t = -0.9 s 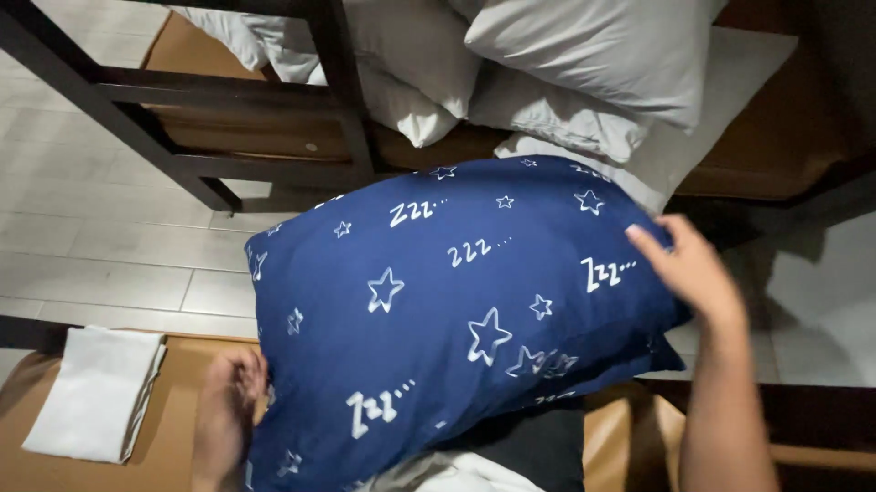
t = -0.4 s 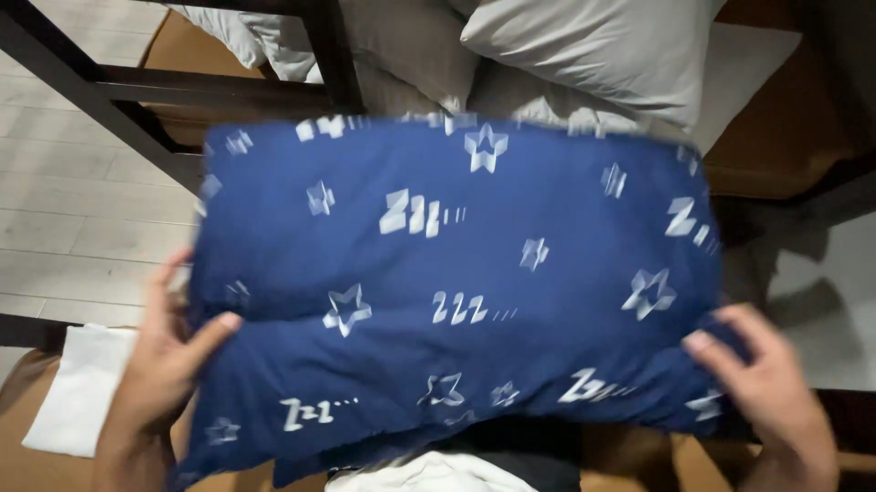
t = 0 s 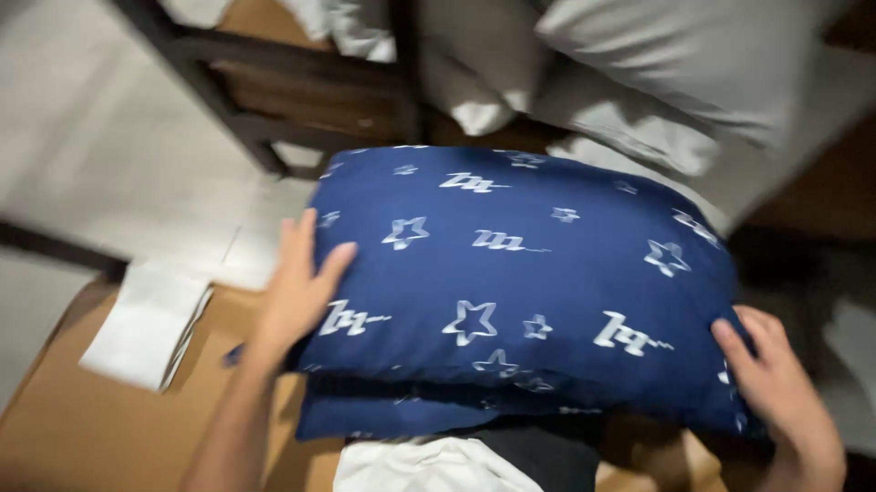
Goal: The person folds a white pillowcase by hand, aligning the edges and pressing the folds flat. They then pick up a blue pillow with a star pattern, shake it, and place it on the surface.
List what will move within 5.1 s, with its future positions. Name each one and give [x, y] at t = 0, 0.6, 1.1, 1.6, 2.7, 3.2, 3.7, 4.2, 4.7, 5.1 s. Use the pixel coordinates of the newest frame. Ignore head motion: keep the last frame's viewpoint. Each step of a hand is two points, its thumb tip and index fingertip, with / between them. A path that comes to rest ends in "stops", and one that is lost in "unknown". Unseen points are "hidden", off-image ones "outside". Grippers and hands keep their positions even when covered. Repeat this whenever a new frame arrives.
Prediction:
blue star-patterned pillow: [520, 280] [265, 238] outside outside outside outside stops
blue star-patterned pillow: [431, 410] [431, 410] [431, 410] [431, 410] [431, 410] [431, 410] [431, 410] [431, 410] [431, 410] [436, 295]
left hand: [345, 250]/[305, 212] [18, 434]/outside outside outside outside outside outside outside [258, 339]/[230, 321] [298, 311]/[298, 307]
right hand: [718, 337]/[724, 329] [476, 243]/[493, 223] [156, 457]/[159, 439] [71, 450]/[65, 431] [87, 423]/[62, 407] [116, 459]/[79, 424] [53, 476]/[17, 432] [64, 473]/[29, 430] [249, 381]/[227, 351] [581, 341]/[572, 324]

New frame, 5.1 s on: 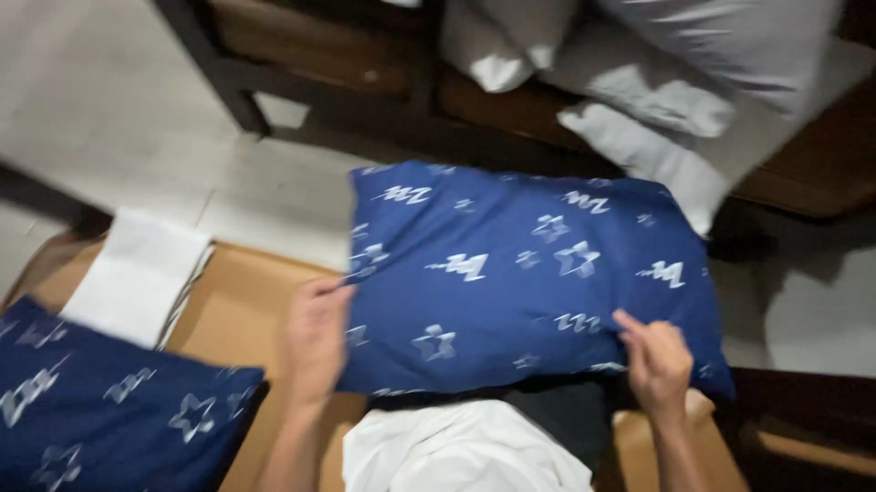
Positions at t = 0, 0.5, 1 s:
blue star-patterned pillow: [527, 280] [555, 356] [555, 356]
left hand: [344, 292]/[342, 286] [366, 323]/[342, 300] [447, 336]/[410, 279]
right hand: [625, 330]/[619, 313] [657, 384]/[659, 378] [607, 285]/[624, 249]

